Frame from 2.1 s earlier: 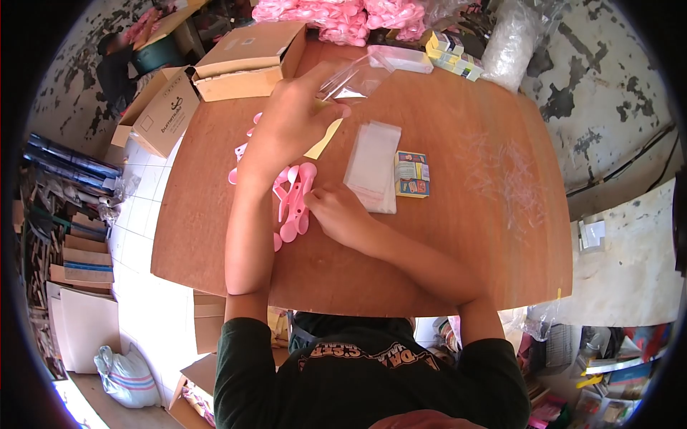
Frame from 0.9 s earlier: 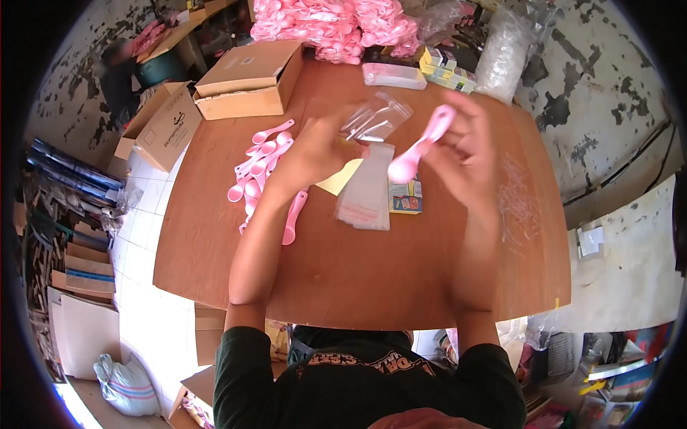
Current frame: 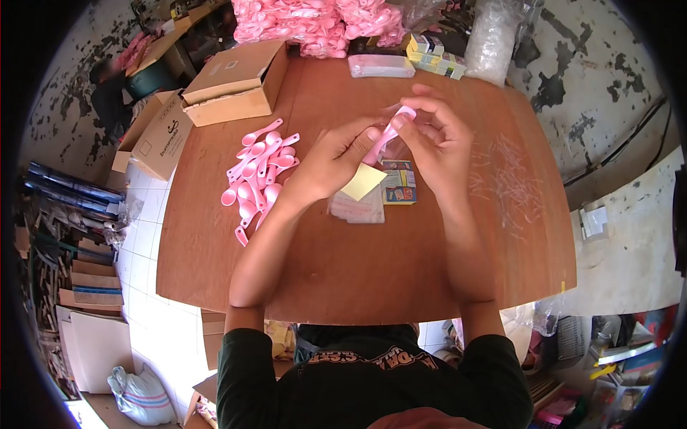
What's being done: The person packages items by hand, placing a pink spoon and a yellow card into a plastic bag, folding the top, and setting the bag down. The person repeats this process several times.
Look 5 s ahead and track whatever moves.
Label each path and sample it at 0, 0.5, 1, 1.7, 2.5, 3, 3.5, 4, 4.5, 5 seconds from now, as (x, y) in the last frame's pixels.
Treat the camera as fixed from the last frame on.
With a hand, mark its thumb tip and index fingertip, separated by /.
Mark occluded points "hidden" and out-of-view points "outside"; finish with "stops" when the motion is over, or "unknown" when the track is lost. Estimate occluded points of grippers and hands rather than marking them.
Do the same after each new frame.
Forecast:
clear plastic bag with yellow card: (374, 163) (379, 171) (361, 192) (357, 189) (344, 154) (349, 158) (344, 160) (348, 160) (352, 159) (377, 140)
pink plastic spoon: (386, 137) (392, 157) (379, 185) (373, 168) (355, 146) (361, 152) (355, 153) (358, 155) (362, 155) (384, 137)
left hand: (379, 133)/(388, 125) (379, 135)/(385, 127) (370, 159)/(382, 148) (357, 146)/(374, 128) (336, 117)/(342, 97) (345, 124)/(351, 105) (338, 121)/(344, 103) (345, 125)/(351, 107) (350, 127)/(356, 108) (353, 116)/(348, 84)
right hand: (397, 119)/(408, 99) (402, 122)/(401, 113) (391, 150)/(391, 142) (467, 109)/(468, 106) (464, 131)/(458, 126) (497, 127)/(492, 122) (494, 147)/(488, 142) (498, 124)/(478, 135) (471, 140)/(473, 132) (389, 109)/(386, 104)

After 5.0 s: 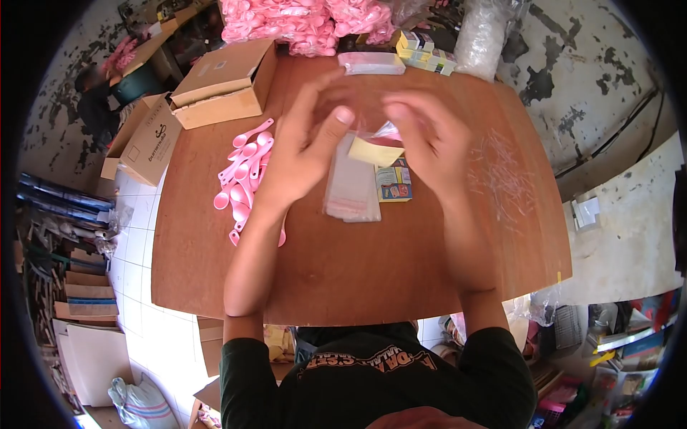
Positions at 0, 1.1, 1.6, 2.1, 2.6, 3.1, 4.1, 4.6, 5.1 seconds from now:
clear plastic bag with yellow card: (378, 137) (375, 149) (352, 166) (349, 173) (347, 170) (347, 168) (366, 180) (388, 156) (415, 135)
pink plastic spoon: (386, 134) (387, 140) (370, 146) (369, 150) (366, 152) (367, 151) (371, 164) (402, 143) (435, 124)
left hand: (354, 113)/(347, 80) (365, 118)/(373, 112) (341, 121)/(348, 111) (327, 133)/(342, 128) (321, 132)/(342, 128) (340, 130)/(343, 116) (346, 116)/(346, 146) (396, 148)/(389, 127) (403, 169)/(398, 133)
right hand: (390, 106)/(387, 101) (399, 117)/(391, 111) (389, 131)/(382, 124) (397, 138)/(383, 134) (398, 146)/(381, 139) (379, 153)/(379, 140) (359, 158)/(372, 158) (407, 126)/(403, 134) (448, 100)/(441, 106)

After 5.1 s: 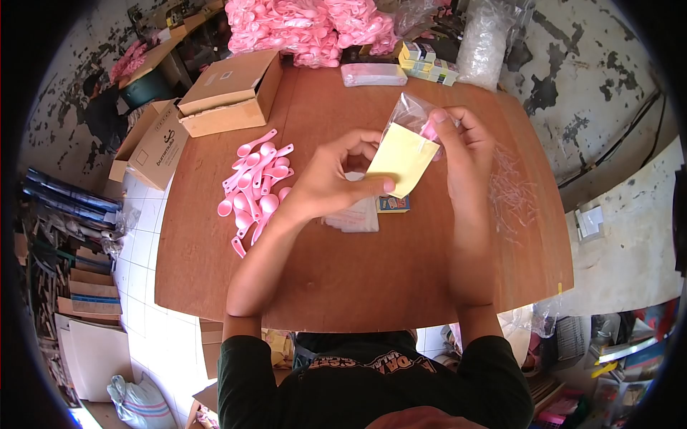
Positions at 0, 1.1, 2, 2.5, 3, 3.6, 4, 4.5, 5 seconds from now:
clear plastic bag with yellow card: (404, 148) (226, 333) hidden hidden hidden hidden hidden hidden hidden
pink plastic spoon: (423, 137) (234, 335) hidden hidden hidden hidden hidden hidden hidden
clear plastic bag: hidden (382, 184) (356, 191) (354, 203) (337, 211) (341, 206) (341, 207) (342, 207) (336, 192)
left hand: (392, 181)/(389, 146) (205, 339)/(205, 310) (326, 220)/(340, 203) (335, 200)/(345, 188) (336, 208)/(343, 197) (333, 212)/(349, 190) (339, 210)/(342, 191) (342, 207)/(344, 195) (326, 184)/(329, 175)
right hand: (435, 113)/(429, 119) (459, 125)/(455, 118) (362, 199)/(361, 198) (362, 190)/(363, 190) (355, 212)/(357, 204) (366, 201)/(365, 198) (366, 202)/(365, 200) (367, 202)/(366, 199) (391, 217)/(388, 208)

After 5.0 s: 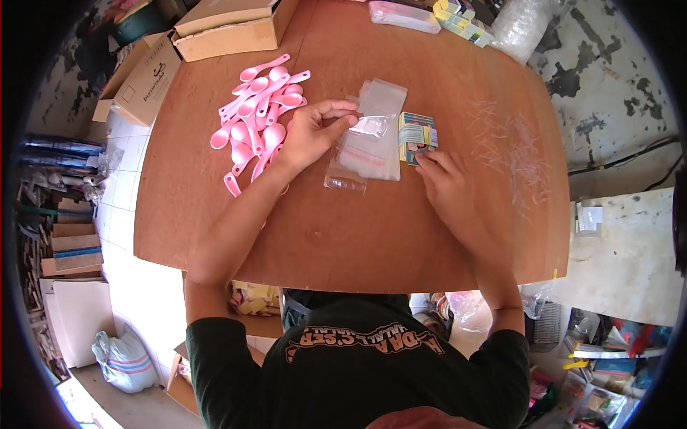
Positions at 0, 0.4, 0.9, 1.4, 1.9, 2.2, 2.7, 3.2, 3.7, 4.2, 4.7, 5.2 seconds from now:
clear plastic bag: (367, 131) (367, 147) (356, 159) (370, 169) (386, 135) (378, 138) (384, 154) (352, 87) (362, 86) (379, 102) (387, 147) (401, 117)
yellow card with printed front: (418, 139) (416, 153) (405, 142) (392, 154) (392, 109) (380, 130) (373, 159) (341, 99) (346, 99) (361, 111) (366, 157) (383, 123)
pink plastic spoon: (294, 153) (294, 153) (294, 153) (294, 153) (294, 153) (294, 153) (294, 153) (294, 153) (297, 174) (476, 87) (438, 108) (434, 98)
left hand: (353, 119)/(356, 110) (363, 140)/(368, 124) (370, 148)/(378, 129) (388, 151)/(393, 128) (413, 107)/(416, 81) (409, 108)/(408, 76) (418, 117)/(420, 84) (372, 95)/(365, 58) (374, 92)/(365, 60) (391, 110)/(390, 73) (415, 135)/(423, 99) (414, 87)/(420, 93)
right hand: (422, 169)/(421, 159) (446, 149)/(449, 143) (431, 136)/(432, 128) (417, 142)/(415, 135) (421, 83)/(420, 78) (413, 108)/(404, 101) (398, 142)/(387, 132) (337, 142)/(335, 131) (313, 172)/(305, 166) (488, 93)/(484, 76) (458, 107)/(449, 81) (437, 96)/(451, 57)

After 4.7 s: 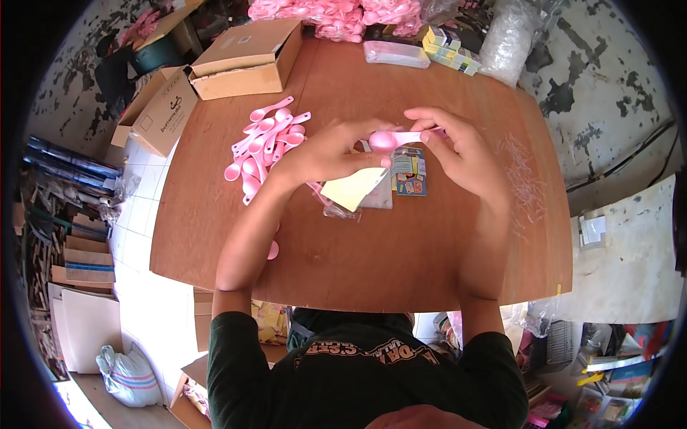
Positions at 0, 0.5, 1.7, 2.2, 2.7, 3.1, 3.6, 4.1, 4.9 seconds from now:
clear plastic bag: (363, 174) (372, 149) (375, 182) (383, 171) (373, 151) (376, 148) (421, 124) (404, 156) (382, 152)
yellow card with printed front: (354, 186) (367, 156) (360, 196) (367, 185) (358, 167) (363, 164) (405, 133) (398, 164) (381, 159)
pink plastic spoon: (404, 137) (397, 129) (395, 182) (407, 169) (392, 145) (392, 143) (436, 130) (412, 151) (398, 130)
left hand: (389, 163)/(396, 131) (384, 122)/(394, 127) (398, 148)/(402, 148) (390, 146)/(403, 139) (377, 117)/(389, 109) (377, 118)/(387, 107) (386, 117)/(372, 77) (405, 178)/(408, 134) (376, 117)/(380, 107)
right hand: (422, 134)/(412, 113) (401, 128)/(408, 92) (409, 138)/(407, 130) (440, 122)/(438, 116) (479, 133)/(479, 131) (480, 112)/(475, 106) (438, 108)/(437, 101) (427, 116)/(425, 114) (412, 122)/(406, 114)

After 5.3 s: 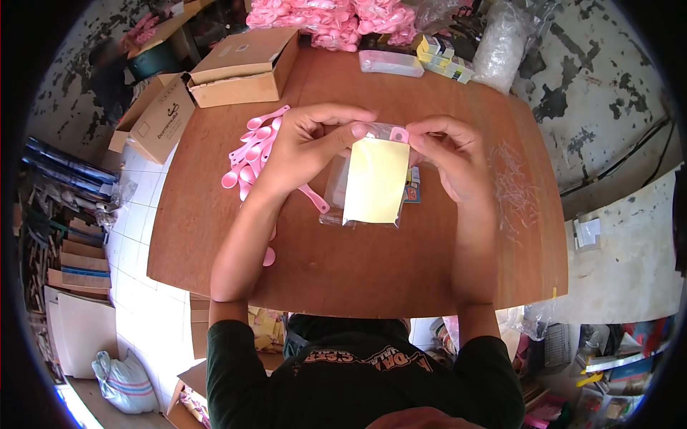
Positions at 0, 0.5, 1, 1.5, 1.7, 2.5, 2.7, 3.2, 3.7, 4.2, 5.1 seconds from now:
clear plastic bag: (377, 176) (377, 181) (372, 166) (257, 296) (228, 330) hidden hidden hidden hidden hidden hidden
yellow card with printed front: (377, 181) (376, 185) (372, 170) (254, 299) (225, 332) hidden hidden hidden hidden hidden hidden
pink plastic spoon: (397, 139) (396, 146) (390, 131) (269, 282) (237, 317) hidden hidden hidden hidden hidden hidden
clear plastic bag: (334, 204) (334, 204) (334, 204) (334, 204) (334, 204) (359, 214) (351, 214) (348, 206) (345, 222) (343, 229) (347, 243)
yellow card with printed front: (411, 184) (411, 184) (411, 184) (411, 184) (411, 184) (411, 184) (411, 184) (401, 180) (373, 197) (340, 225) (343, 244)
left hand: (361, 128)/(371, 119) (348, 133)/(366, 132) (365, 147)/(363, 124) (240, 288)/(259, 275) (222, 331)/(227, 308) (347, 219)/(351, 214) (346, 210)/(350, 207) (345, 202)/(348, 191) (349, 218)/(357, 200) (348, 217)/(356, 199) (360, 220)/(369, 209)
right hand: (414, 137)/(407, 129) (419, 151)/(407, 147) (396, 156)/(396, 136) (431, 138)/(428, 123) (402, 155)/(401, 149) (375, 218)/(378, 215) (400, 202)/(402, 196) (421, 199)/(420, 191) (405, 188)/(403, 184) (365, 209)/(365, 204) (366, 230)/(364, 222)

